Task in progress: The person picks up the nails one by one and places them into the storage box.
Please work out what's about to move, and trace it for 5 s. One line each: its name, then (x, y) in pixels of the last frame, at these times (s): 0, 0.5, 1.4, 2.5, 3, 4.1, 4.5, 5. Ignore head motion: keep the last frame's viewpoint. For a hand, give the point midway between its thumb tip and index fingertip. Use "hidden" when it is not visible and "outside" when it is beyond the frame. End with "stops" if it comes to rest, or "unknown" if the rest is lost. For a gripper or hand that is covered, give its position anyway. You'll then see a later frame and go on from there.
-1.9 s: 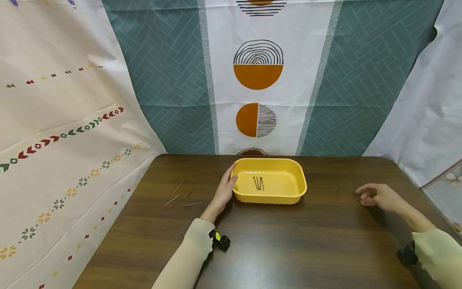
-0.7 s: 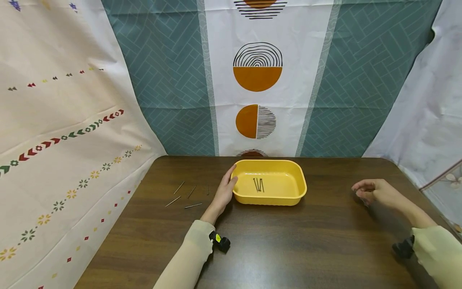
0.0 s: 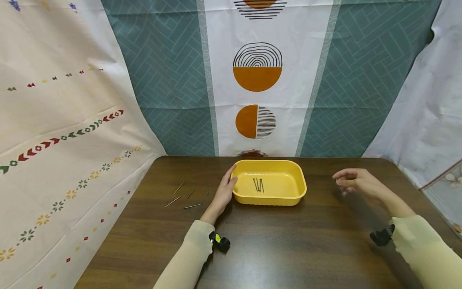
metal nail: hidden (329, 181) (300, 174) (274, 178) (267, 182) (265, 186) stops
right hand: (334, 181) (322, 175) (294, 165) (269, 170) (263, 171) (261, 178) stops

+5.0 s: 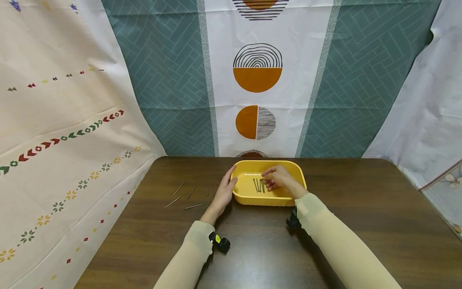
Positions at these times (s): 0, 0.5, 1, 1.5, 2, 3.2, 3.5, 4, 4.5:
left hand: (233, 172) (234, 172) (235, 170) (237, 170) (236, 170) (232, 168) (229, 168) (221, 171) (217, 176)
right hand: (261, 177) (264, 174) (265, 171) (269, 171) (277, 171) (298, 166) (300, 168) stops

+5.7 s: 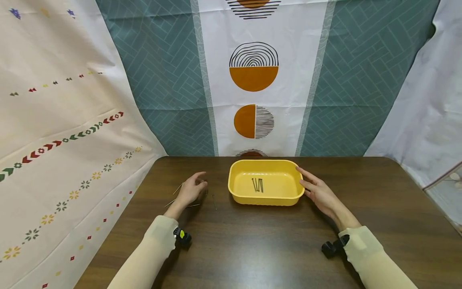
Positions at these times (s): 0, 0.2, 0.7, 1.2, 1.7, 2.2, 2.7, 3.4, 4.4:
metal nail: hidden hidden hidden (207, 190) (211, 186) (214, 183) (219, 179) (236, 175) (249, 177)
left hand: (203, 178) (203, 178) (205, 182) (207, 185) (211, 181) (213, 178) (220, 172) (238, 167) (249, 169)

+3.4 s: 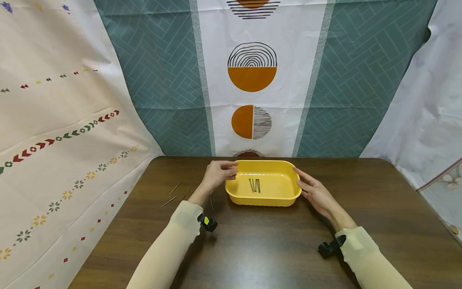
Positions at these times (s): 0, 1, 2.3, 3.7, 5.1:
metal nail: (234, 176) (246, 177) hidden hidden (254, 186)
left hand: (235, 167) (246, 169) (262, 178) (261, 177) (211, 173)

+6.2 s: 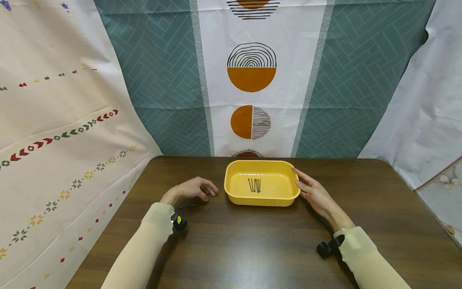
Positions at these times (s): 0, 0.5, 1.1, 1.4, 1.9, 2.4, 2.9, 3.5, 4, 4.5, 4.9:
metal nail: (211, 202) (215, 204) (212, 198) (211, 195) (210, 192) (209, 188) (209, 183) (212, 179) (219, 176) (236, 173) (243, 173)
left hand: (210, 197) (208, 203) (209, 197) (208, 194) (208, 190) (207, 185) (208, 179) (212, 174) (219, 172) (236, 167) (243, 167)

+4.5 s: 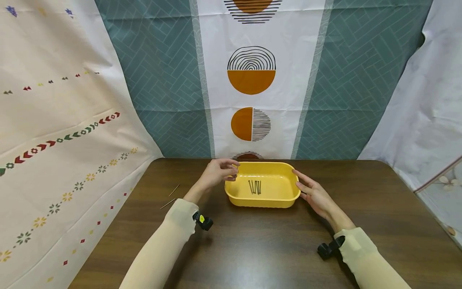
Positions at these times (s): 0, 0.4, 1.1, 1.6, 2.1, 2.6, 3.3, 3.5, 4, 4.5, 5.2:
metal nail: (236, 174) (244, 175) (256, 176) (260, 178) (260, 181) (259, 184) hidden hidden hidden hidden (256, 187)
left hand: (236, 169) (243, 169) (255, 170) (260, 171) (262, 174) (261, 177) (262, 179) (262, 180) (262, 181) (261, 182) (255, 165)

